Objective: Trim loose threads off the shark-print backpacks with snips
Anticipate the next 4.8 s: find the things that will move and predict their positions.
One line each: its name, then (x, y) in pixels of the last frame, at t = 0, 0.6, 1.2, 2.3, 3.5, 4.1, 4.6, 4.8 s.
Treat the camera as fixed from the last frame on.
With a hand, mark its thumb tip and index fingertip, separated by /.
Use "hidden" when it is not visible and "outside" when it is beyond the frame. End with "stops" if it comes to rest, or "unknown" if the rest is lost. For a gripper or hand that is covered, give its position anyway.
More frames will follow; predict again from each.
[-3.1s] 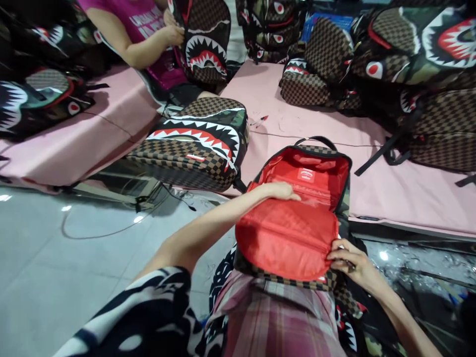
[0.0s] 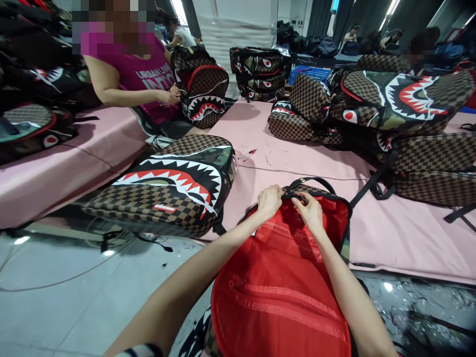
left hand: (280, 193)/(281, 195) (285, 206)/(283, 197) (283, 207)/(283, 199) (283, 208)/(283, 200) (282, 204)/(283, 204) (281, 202)/(283, 205) (288, 204)/(290, 215) (282, 197)/(286, 196)
right hand: (295, 199)/(297, 194) (298, 207)/(301, 204) (296, 209)/(299, 205) (297, 210)/(300, 208) (298, 211)/(301, 209) (293, 211)/(293, 211) (299, 197)/(305, 207) (300, 198)/(306, 208)

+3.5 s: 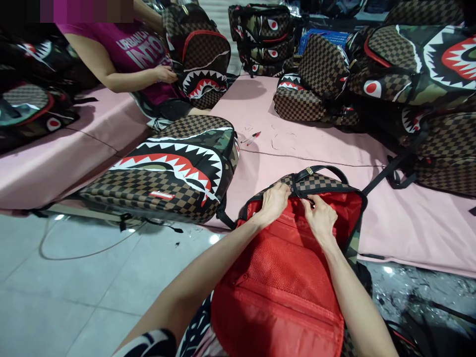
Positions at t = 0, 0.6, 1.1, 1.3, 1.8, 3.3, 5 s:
left hand: (287, 193)/(289, 192) (286, 190)/(288, 193) (294, 193)/(296, 204) (288, 185)/(292, 184) (290, 195)/(291, 193) (301, 185)/(302, 187) (239, 252)/(235, 257)
right hand: (305, 200)/(308, 197) (299, 200)/(300, 200) (306, 185)/(312, 197) (307, 186)/(314, 197) (299, 193)/(298, 190) (319, 195)/(324, 189) (359, 278)/(350, 277)

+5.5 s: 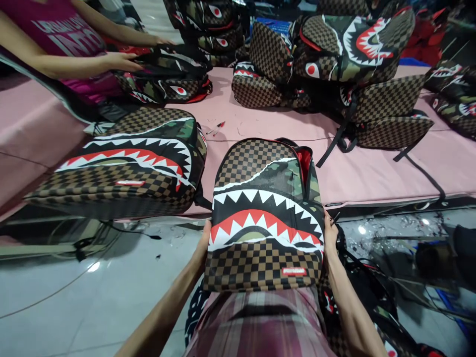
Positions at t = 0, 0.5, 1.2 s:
checkered camo shark-print backpack with red lining: (266, 218) (308, 193) (306, 198)
left hand: (212, 221)/(231, 227) (280, 217)/(282, 222) (279, 178)/(284, 178)
right hand: (327, 214)/(323, 210) (340, 157)/(324, 142) (337, 164)/(325, 145)

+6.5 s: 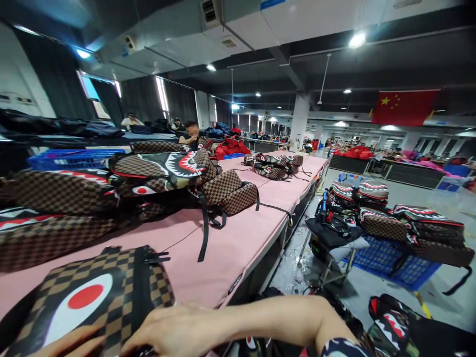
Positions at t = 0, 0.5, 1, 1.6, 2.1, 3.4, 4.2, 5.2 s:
checkered camo shark-print backpack with red lining: (93, 302) outside outside outside outside outside outside outside

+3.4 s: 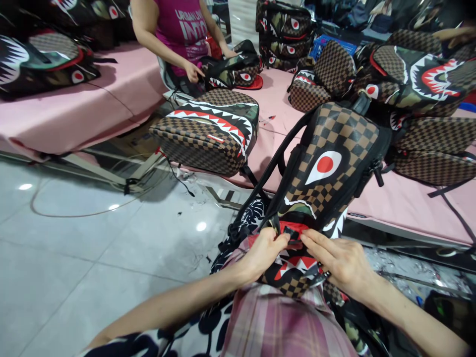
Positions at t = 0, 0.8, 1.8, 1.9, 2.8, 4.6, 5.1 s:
checkered camo shark-print backpack with red lining: (316, 198) (317, 202) (320, 199) (322, 199) (344, 206) (306, 203) (332, 204)
small metal thread snips: (324, 271) hidden hidden hidden hidden hidden (345, 240)
left hand: (293, 235)/(296, 241) (294, 234)/(294, 243) (294, 211)/(297, 210) (300, 210)/(301, 215) (359, 212)/(351, 218) (274, 200)/(275, 193) unknown
right hand: (323, 252)/(302, 241) (299, 213)/(298, 214) (346, 202)/(347, 191) (355, 197)/(359, 187) (388, 230)/(384, 223) (350, 208)/(335, 210) (350, 241)/(332, 210)

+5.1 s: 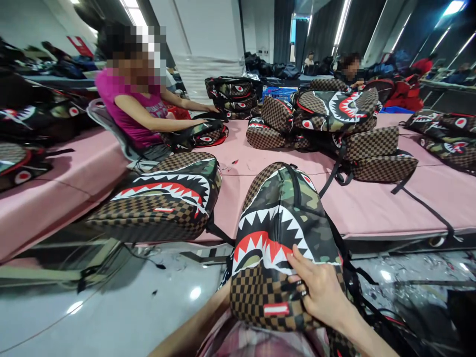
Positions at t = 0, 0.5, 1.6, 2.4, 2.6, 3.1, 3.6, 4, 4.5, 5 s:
checkered camo shark-print backpack with red lining: (283, 248) (256, 254) (252, 262) (261, 240) (266, 233) (272, 241) stops
small metal thread snips: (301, 289) (232, 313) (270, 254) (276, 299) (277, 311) (282, 347) (285, 336) (294, 341) stops
right hand: (306, 287)/(284, 255) (242, 302)/(223, 296) (264, 256)/(262, 262) (272, 272)/(267, 271) (280, 287)/(270, 284) (286, 312)/(272, 310) (289, 303)/(274, 301) (302, 310)/(273, 306) (307, 314)/(273, 306) (305, 314)/(273, 305)

